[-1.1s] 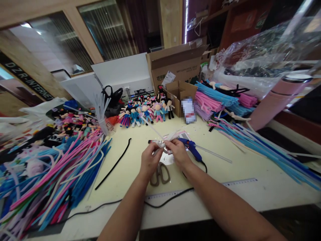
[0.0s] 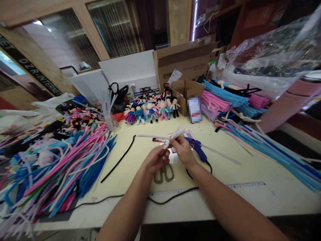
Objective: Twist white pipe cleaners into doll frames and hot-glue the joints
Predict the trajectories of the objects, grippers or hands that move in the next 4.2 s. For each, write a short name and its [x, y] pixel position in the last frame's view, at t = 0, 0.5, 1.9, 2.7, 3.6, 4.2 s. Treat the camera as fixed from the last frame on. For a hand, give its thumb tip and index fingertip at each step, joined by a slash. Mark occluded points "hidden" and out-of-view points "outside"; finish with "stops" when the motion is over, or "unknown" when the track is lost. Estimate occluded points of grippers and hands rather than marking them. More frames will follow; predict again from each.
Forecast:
white pipe cleaner doll frame: [169, 141] [169, 140] [169, 142] [169, 142] [173, 140] [180, 152]
left hand: [167, 144]/[171, 147] [167, 144]/[166, 146] [168, 146]/[168, 146] [166, 144]/[169, 146] [163, 130]/[165, 128] [185, 109]/[192, 103]
right hand: [170, 139]/[170, 140] [171, 138]/[169, 139] [170, 139]/[169, 141] [170, 140]/[170, 142] [177, 135]/[173, 137] [182, 143]/[174, 146]

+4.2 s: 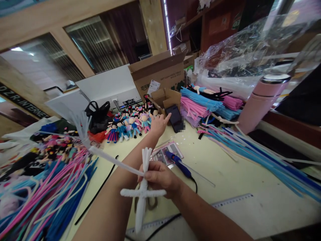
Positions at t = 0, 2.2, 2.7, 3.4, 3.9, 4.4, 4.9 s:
white pipe cleaner doll frame: [143, 187] [144, 167] [145, 162] [143, 167] [144, 167] [144, 166] [145, 164]
right hand: [145, 175]/[139, 178] [147, 164]/[148, 164] [147, 162]/[148, 163] [145, 164]/[146, 164] [147, 163]/[148, 164] stops

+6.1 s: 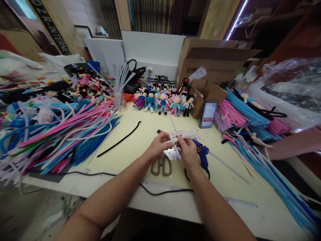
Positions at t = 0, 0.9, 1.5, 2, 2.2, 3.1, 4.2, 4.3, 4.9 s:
left hand: [175, 144]/[172, 139] [174, 146]/[175, 141] [173, 139]/[174, 145] [175, 141]/[171, 143] [175, 142]/[173, 142] [167, 132]/[171, 142] [175, 143]/[172, 140] stops

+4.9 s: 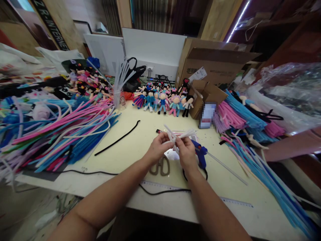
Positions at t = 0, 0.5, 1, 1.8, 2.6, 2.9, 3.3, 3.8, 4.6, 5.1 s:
left hand: [176, 144]/[173, 138] [176, 145]/[177, 142] [173, 137]/[175, 149] [174, 141]/[171, 144] [175, 143]/[174, 141] [173, 144]/[173, 143] [165, 132]/[171, 147] [173, 140]/[174, 145] [175, 142]/[170, 144] [175, 142]/[171, 143]

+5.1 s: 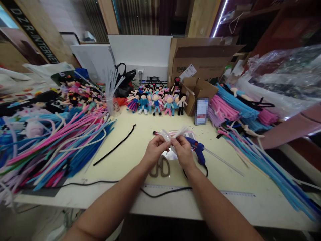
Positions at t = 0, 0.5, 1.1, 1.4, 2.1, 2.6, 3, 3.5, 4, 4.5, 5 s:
white pipe cleaner doll frame: [170, 139] [172, 138] [164, 141] [162, 148] [172, 135] [169, 139] stops
left hand: [170, 143]/[167, 144] [169, 143]/[166, 143] [194, 111]/[202, 107] [194, 108]/[203, 104] [162, 111]/[159, 109] [171, 141]/[167, 140] [170, 143]/[170, 141] [168, 143]/[169, 142] [160, 135]/[165, 139] [169, 140]/[169, 145] [170, 142]/[169, 141]
right hand: [172, 139]/[170, 139] [173, 137]/[170, 138] [163, 144]/[162, 146] [163, 144]/[162, 146] [174, 134]/[171, 136] [171, 139]/[170, 140] [170, 139]/[171, 139] stops

